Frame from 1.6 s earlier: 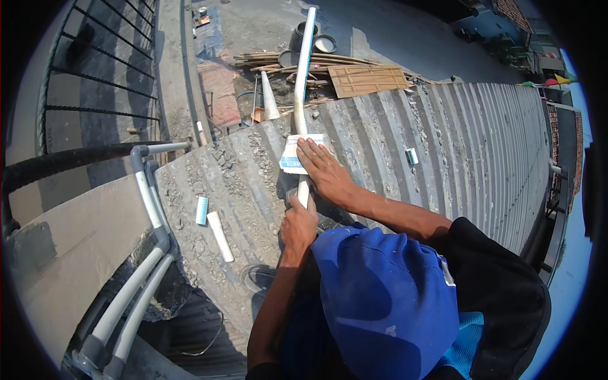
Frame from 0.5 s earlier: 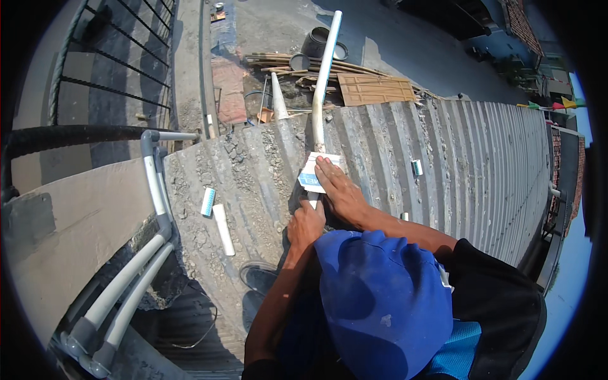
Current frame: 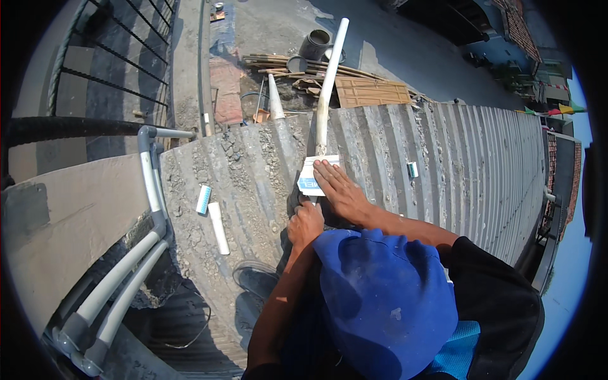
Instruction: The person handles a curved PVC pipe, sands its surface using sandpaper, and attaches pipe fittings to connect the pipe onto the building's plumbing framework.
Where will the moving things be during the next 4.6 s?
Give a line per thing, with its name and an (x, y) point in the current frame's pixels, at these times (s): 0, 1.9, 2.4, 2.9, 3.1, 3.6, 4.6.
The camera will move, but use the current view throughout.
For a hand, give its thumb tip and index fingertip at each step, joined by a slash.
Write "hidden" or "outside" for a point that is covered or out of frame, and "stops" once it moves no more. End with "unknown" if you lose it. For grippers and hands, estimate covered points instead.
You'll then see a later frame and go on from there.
long curved white PVC pipe: (320, 152) (317, 151) (310, 151) (307, 145) (303, 146) (305, 145) (303, 129)
sheet of sandpaper: (317, 175) (337, 83) (325, 106) (305, 157) (297, 169) (299, 167) (296, 149)
left hand: (318, 200)/(304, 206) (312, 194)/(300, 202) (296, 186)/(301, 201) (291, 170)/(301, 193) (285, 171)/(300, 193) (290, 173)/(305, 194) (284, 174)/(300, 193)
right hand: (326, 189)/(316, 169) (327, 136)/(312, 116) (324, 134)/(324, 105) (314, 166)/(303, 145) (305, 187)/(291, 166) (307, 167)/(295, 144) (311, 164)/(296, 143)

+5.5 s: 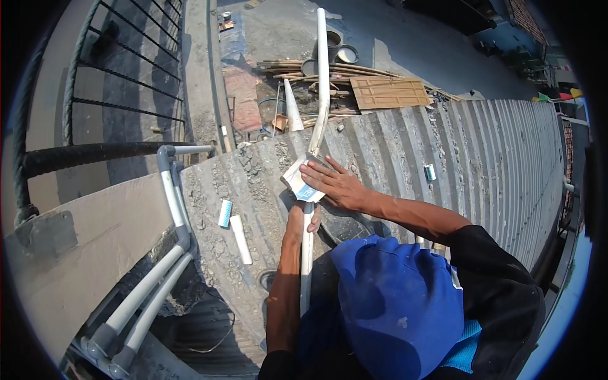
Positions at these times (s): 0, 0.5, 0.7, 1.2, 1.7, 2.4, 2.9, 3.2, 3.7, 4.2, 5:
long curved white PVC pipe: (313, 154) (311, 156) (316, 168) (312, 170) (306, 168) (314, 166) (311, 152) (310, 151) (319, 156) (328, 160) (315, 154)
sheet of sandpaper: (306, 178) (333, 110) (321, 140) (310, 140) (303, 167) (313, 162) (312, 177) (312, 162) (317, 157) (324, 142) (314, 118)
left hand: (300, 188)/(317, 204) (303, 185)/(318, 194) (303, 185)/(321, 198) (302, 184)/(322, 198) (296, 189)/(315, 203) (306, 185)/(323, 199) (302, 185)/(321, 197) (301, 186)/(320, 200) (306, 183)/(324, 195) (318, 181)/(328, 195) (301, 179)/(322, 194)
right hand: (325, 175)/(308, 157) (339, 134)/(330, 109) (327, 158)/(311, 137) (325, 180)/(304, 169) (322, 177)/(302, 165) (327, 175)/(308, 161) (328, 187)/(306, 177) (331, 190)/(308, 183) (332, 169)/(314, 158) (338, 167)/(323, 160) (328, 170)/(308, 158)

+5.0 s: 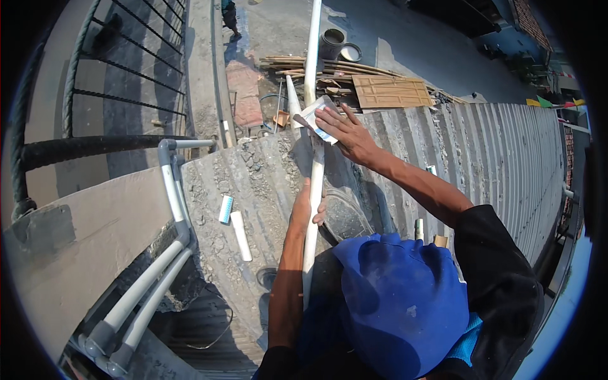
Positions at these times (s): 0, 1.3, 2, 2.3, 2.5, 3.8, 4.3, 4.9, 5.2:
long curved white PVC pipe: (318, 154) (324, 145) (330, 149) (329, 152) (326, 151) (225, 270) outside (225, 369) (234, 361)
sheet of sandpaper: (318, 119) (314, 171) (320, 121) (334, 109) (362, 143) (390, 217) hidden hidden hidden
left hand: (304, 179)/(324, 194) (309, 184)/(323, 198) (303, 180)/(321, 191) (304, 183)/(323, 195) (305, 185)/(323, 197) (292, 240)/(282, 238) (259, 318)/(252, 315) (279, 323)/(276, 322) (286, 322)/(284, 318)
right hand: (330, 171)/(311, 158) (322, 192)/(308, 172) (326, 169)/(313, 149) (338, 130)/(334, 109) (369, 157)/(365, 148) (289, 184)/(287, 176) (202, 137)/(181, 138) (210, 209)/(192, 205) (208, 211)/(192, 211)

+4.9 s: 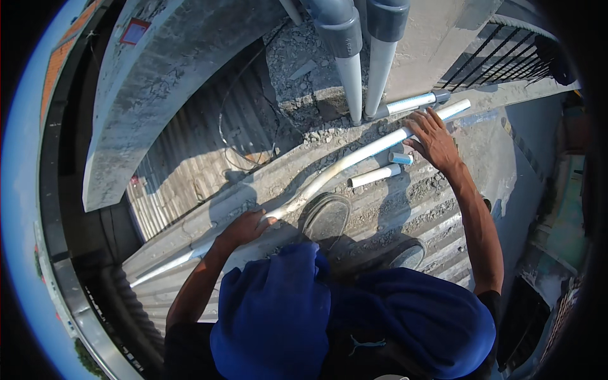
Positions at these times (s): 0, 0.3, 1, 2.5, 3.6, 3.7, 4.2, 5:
long curved white PVC pipe: (299, 200) (287, 202) (517, 174) stops
hacksaw blade: hidden hidden hidden hidden (161, 4) outside (490, 140) (484, 258)
left hand: (273, 221)/(264, 214) (265, 225)/(262, 219) (250, 219)/(248, 211) unknown
right hand: (405, 143)/(406, 123) (396, 137)/(394, 121) (454, 177)/(459, 169) (546, 195)/(547, 187) unknown

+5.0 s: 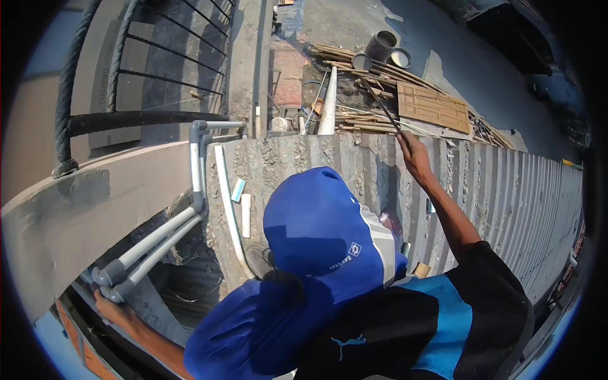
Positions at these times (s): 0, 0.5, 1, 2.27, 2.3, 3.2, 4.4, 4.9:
hacksaw blade: (384, 108) (425, 174) (407, 252) (311, 124) (311, 123) (391, 189) (380, 169) (381, 167)
grey elbow fitting with white pipe stub: hidden (402, 256) (402, 256) (319, 139) (319, 140) (247, 127) (152, 187) (157, 123)
left hand: (94, 287)/(97, 276) (119, 231)/(106, 218) (125, 195)/(107, 182) (302, 181)/(291, 153) (301, 182)/(292, 155) (219, 137)/(226, 136) (173, 185)/(174, 176) (188, 119)/(178, 111)
right hand: (398, 138)/(399, 134) (429, 201)/(433, 201) (400, 272)/(405, 274) (310, 146)/(306, 158) (310, 148)/(306, 159) (397, 181)/(401, 169) (391, 201)/(393, 181) (366, 246)/(353, 234)

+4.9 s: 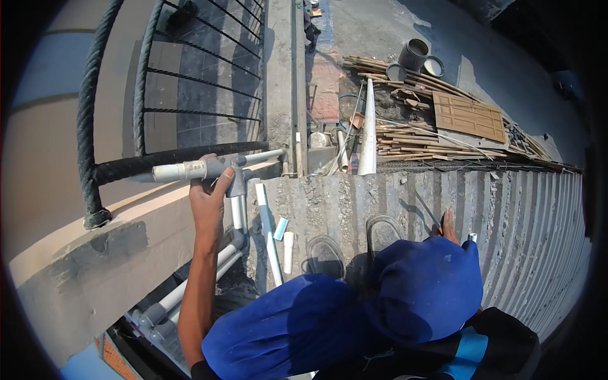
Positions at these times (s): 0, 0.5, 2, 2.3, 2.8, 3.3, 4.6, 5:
hacksaw blade: (428, 211) (436, 206) (443, 198) (443, 200) (444, 202) (445, 204) (477, 234) (477, 242)
grey elbow fitting with white pipe stub: (198, 170) (273, 122) (236, 84) (216, 86) (243, 81) (284, 113) (311, 140) hidden
left hand: (231, 170)/(219, 156) (282, 127)/(276, 119) (234, 97)/(231, 88) (215, 99)/(209, 89) (243, 93)/(243, 85) (281, 113)/(285, 111) (308, 154)/(306, 153) (293, 166)/(289, 162)
right hand: (407, 290)/(396, 280) (444, 225)/(451, 210) (439, 213)/(451, 214) (438, 210)/(450, 212) (441, 213)/(453, 215) (440, 219)/(451, 222) (472, 259)/(473, 269) (474, 268)/(473, 278)

